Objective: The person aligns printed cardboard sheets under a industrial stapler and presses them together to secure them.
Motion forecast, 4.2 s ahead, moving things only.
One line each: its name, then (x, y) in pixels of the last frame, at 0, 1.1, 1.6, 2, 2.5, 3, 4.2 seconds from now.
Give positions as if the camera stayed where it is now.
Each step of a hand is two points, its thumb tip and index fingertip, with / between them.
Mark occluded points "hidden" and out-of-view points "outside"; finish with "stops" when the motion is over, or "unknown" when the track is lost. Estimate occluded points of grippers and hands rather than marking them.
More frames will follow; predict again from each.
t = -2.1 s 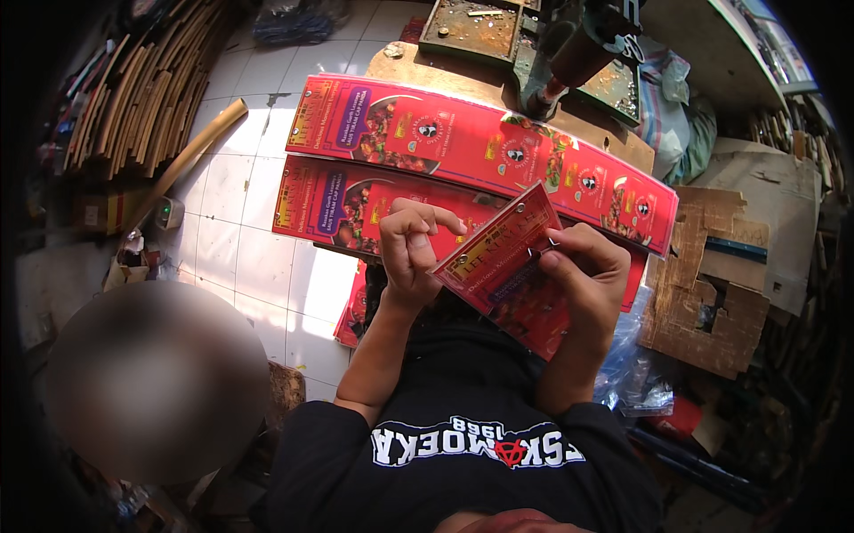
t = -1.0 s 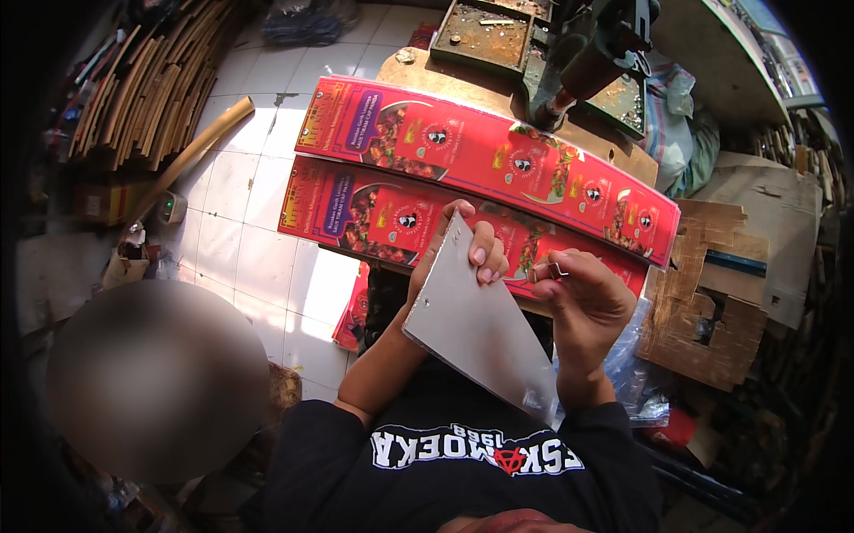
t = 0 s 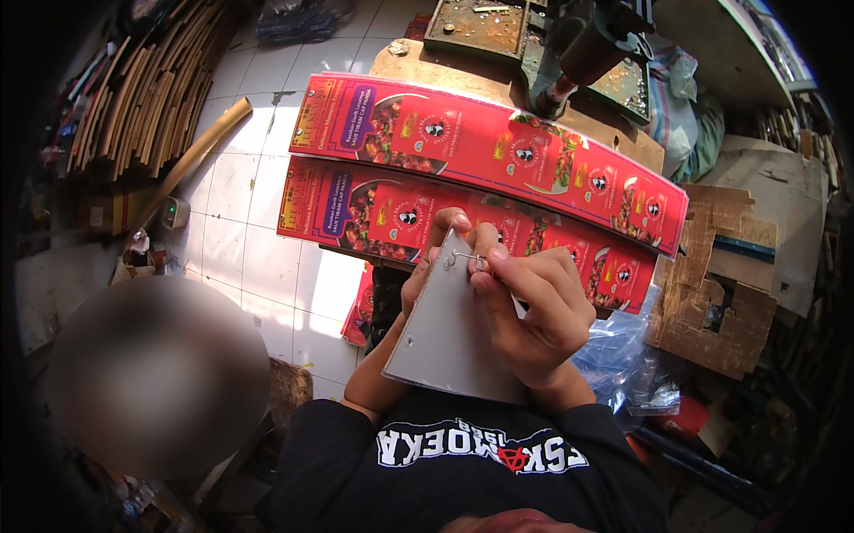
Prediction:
red printed cardboard strip: (456, 333) (455, 335) (455, 333) (455, 336) (474, 331) (501, 248) (525, 161)
small metal wire clip: (476, 263) (470, 259) (470, 258) (471, 258) (576, 262) (555, 268) hidden
left hand: (429, 242)/(462, 219) (428, 243)/(461, 219) (428, 246)/(460, 220) (426, 252)/(460, 224) (370, 240)/(399, 243) (403, 210)/(421, 179) (279, 150)/(295, 148)
right hand: (481, 276)/(495, 253) (476, 268)/(490, 253) (480, 267)/(486, 254) (478, 267)/(489, 254) (556, 266)/(580, 243) (542, 279)/(566, 257) (647, 259)/(663, 244)

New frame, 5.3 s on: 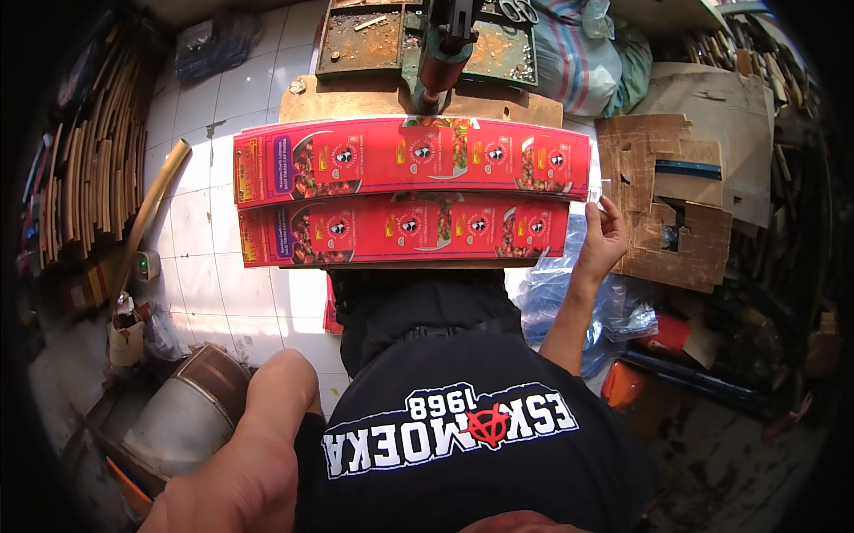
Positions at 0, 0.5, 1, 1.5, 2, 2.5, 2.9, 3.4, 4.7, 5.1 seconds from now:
red printed cardboard strip: (411, 228) (411, 228) (409, 231) (419, 260) (397, 255) (430, 258) (412, 267) (404, 268) (431, 272) (440, 250)
small metal wire clip: (599, 191) hidden hidden hidden hidden (542, 200) (434, 215) (422, 231) (440, 246) (459, 222)
left hand: outside (246, 243)/(225, 232) (248, 244)/(238, 234) (251, 274)/(240, 259) (212, 290)/(217, 240) (334, 241)/(351, 175) (374, 265)/(381, 182) (365, 289)/(376, 189) (342, 264)/(353, 223) (335, 241)/(335, 217)
right hand: (590, 205)/(600, 198) (566, 231)/(573, 225) (568, 235)/(576, 227) (589, 248)/(596, 242) (589, 254)/(595, 248) (536, 217)/(558, 187) (431, 220)/(444, 184) (428, 227)/(425, 201) (439, 260)/(430, 242) (454, 238)/(449, 218)

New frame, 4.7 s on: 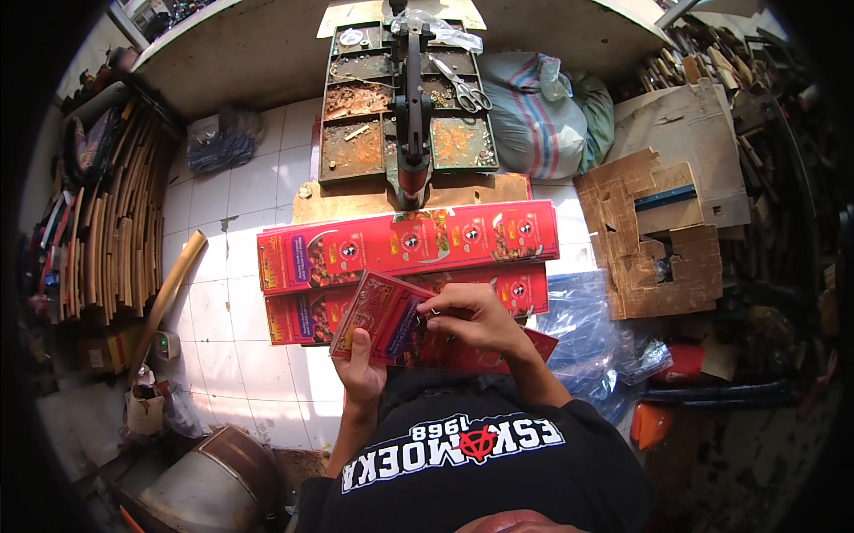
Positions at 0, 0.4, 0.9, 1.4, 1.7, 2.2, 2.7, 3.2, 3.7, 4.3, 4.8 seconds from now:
red printed cardboard strip: (424, 333) (429, 314) (424, 309) (417, 298) (417, 269) (421, 270) (428, 277) (429, 280) (425, 304) (416, 334) (404, 377)
small metal wire clip: (431, 313) (442, 292) (431, 281) (429, 274) (404, 297) (396, 307) (423, 297) (444, 289) (462, 282) (472, 365) (398, 330)
left hand: (355, 331)/(361, 301) (349, 314)/(347, 297) (340, 307)/(339, 297) (357, 302)/(350, 280) (376, 302)/(365, 275) (384, 311)/(367, 278) (385, 321)/(369, 290) (385, 323)/(372, 293) (348, 310)/(344, 294) (340, 307)/(352, 295) (360, 328)/(383, 309)
right hand: (432, 324)/(423, 310) (440, 306)/(434, 290) (428, 296)/(422, 281) (424, 278)/(427, 262) (400, 297)/(400, 282) (398, 302)/(390, 289) (401, 313)/(391, 300) (403, 317)/(391, 302) (457, 290)/(453, 277) (482, 373)/(469, 339) (406, 338)/(406, 324)

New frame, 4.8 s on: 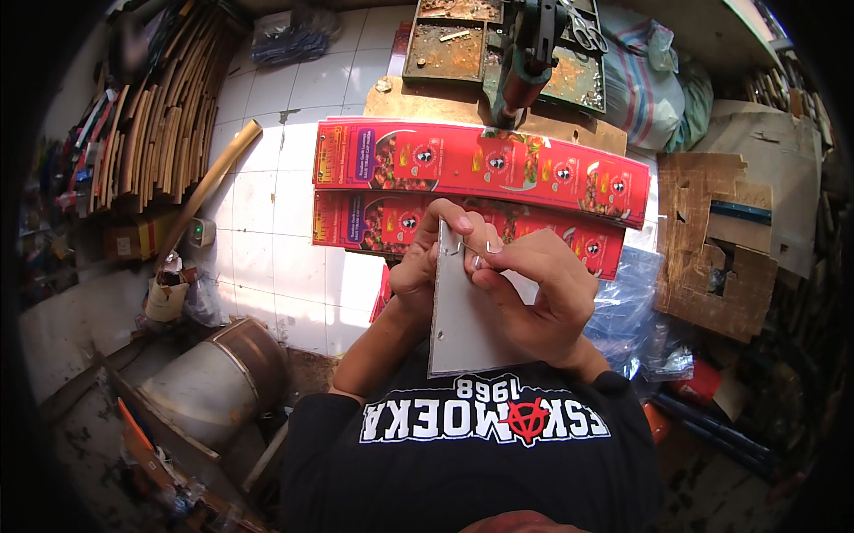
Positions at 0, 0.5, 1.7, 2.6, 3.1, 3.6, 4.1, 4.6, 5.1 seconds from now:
red printed cardboard strip: (470, 320) (466, 323) (467, 334) (518, 250) (539, 204) (526, 196) (527, 197) (500, 217) (521, 245)
small metal wire clip: (476, 261) (478, 259) (486, 280) (658, 273) (492, 220) (489, 220) (501, 218) (512, 216) (542, 243)
left hand: (431, 248)/(464, 231) (432, 260)/(463, 241) (435, 265)/(472, 248) (438, 223)/(446, 213) (452, 217)/(450, 185) (450, 221)/(454, 183) (453, 224)/(454, 184) (442, 226)/(449, 196) (440, 265)/(458, 221)
right hand: (482, 272)/(492, 256) (484, 275)/(490, 268) (493, 309)/(484, 296) (622, 277)/(657, 283) (489, 230)/(505, 220) (488, 228)/(499, 213) (488, 235)/(487, 215) (510, 225)/(518, 207) (554, 257)/(558, 231)

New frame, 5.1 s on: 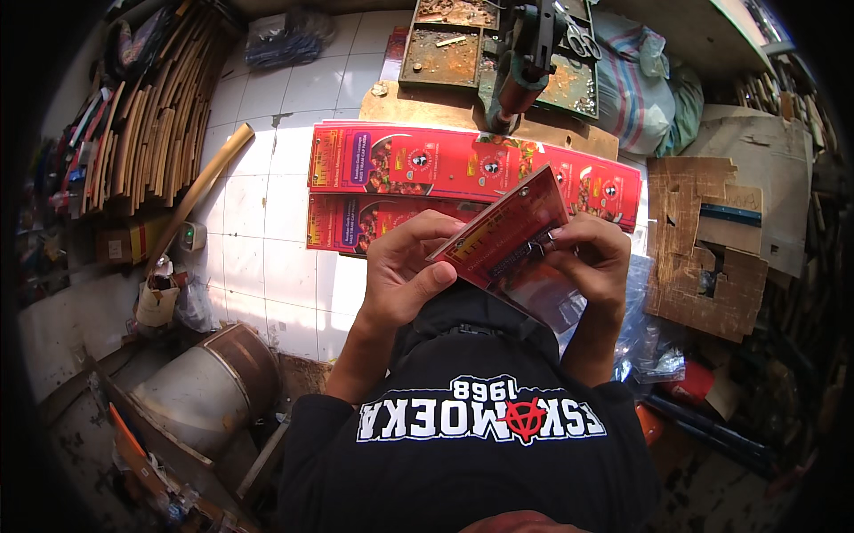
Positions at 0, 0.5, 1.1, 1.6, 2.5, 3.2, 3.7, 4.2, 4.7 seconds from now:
red printed cardboard strip: (518, 248) (472, 279) (458, 293) (465, 303) (508, 280) (535, 275) (531, 273) (472, 270) (459, 172)
small metal wire clip: (538, 247) (483, 276) (466, 286) (475, 295) (521, 268) (548, 262) (544, 264) (450, 254) hidden
left hand: (440, 267)/(457, 224) (384, 295)/(393, 288) (366, 315)/(374, 310) (377, 330)/(388, 322) (444, 223)/(437, 226) (457, 179)/(449, 177) (290, 177)/(274, 166) (408, 270)/(428, 236) (297, 211)/(324, 190)
right hand: (548, 259)/(553, 235) (506, 281)/(499, 264) (490, 295)/(480, 279) (498, 301)/(489, 287) (532, 279)/(528, 257) (557, 275)/(558, 252) (547, 275)/(547, 252) (476, 265)/(463, 243) (637, 222)/(646, 209)

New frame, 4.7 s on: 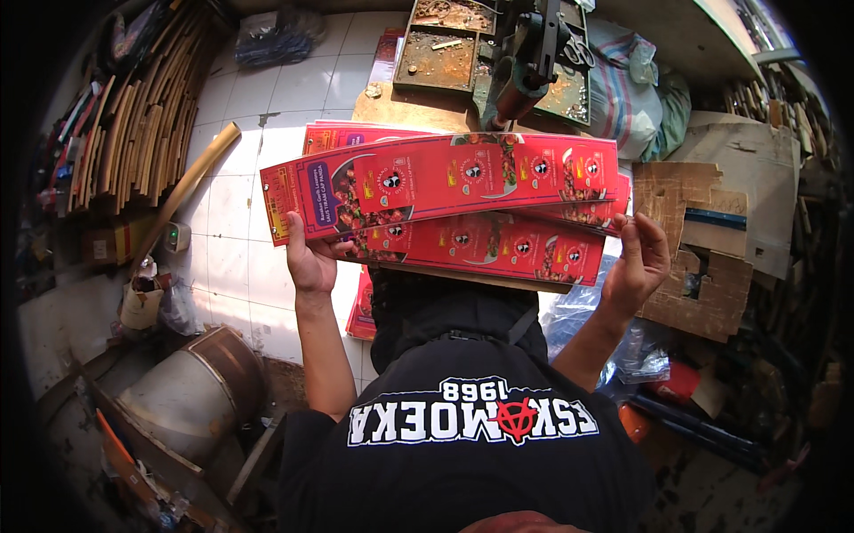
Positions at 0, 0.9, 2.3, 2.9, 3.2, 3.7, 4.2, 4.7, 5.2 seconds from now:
red printed cardboard strip: (451, 176) (460, 175) (476, 165) stops
red printed cardboard strip: (456, 243) (456, 243) (456, 243) (465, 231) (463, 232) (448, 250) (508, 276) (499, 278) (493, 276)
small metal wire clip: hidden hidden (635, 232) hidden hidden hidden (514, 231) (487, 225) (486, 228)
left hand: (287, 213)/(315, 192) (328, 201)/(328, 205) (303, 214)/(288, 198) (293, 227)/(287, 218) (284, 235)/(279, 221) (266, 252)/(285, 212) (402, 245)/(436, 190) (424, 258)/(444, 193) (427, 260)/(445, 193)
right hand: (628, 227)/(637, 214) (646, 226)/(652, 218) (636, 239)/(646, 238) (610, 261)/(618, 259) (610, 262)/(617, 260) (622, 266)/(631, 263) (512, 243)/(539, 207) (484, 234)/(500, 200) (484, 237)/(495, 201)

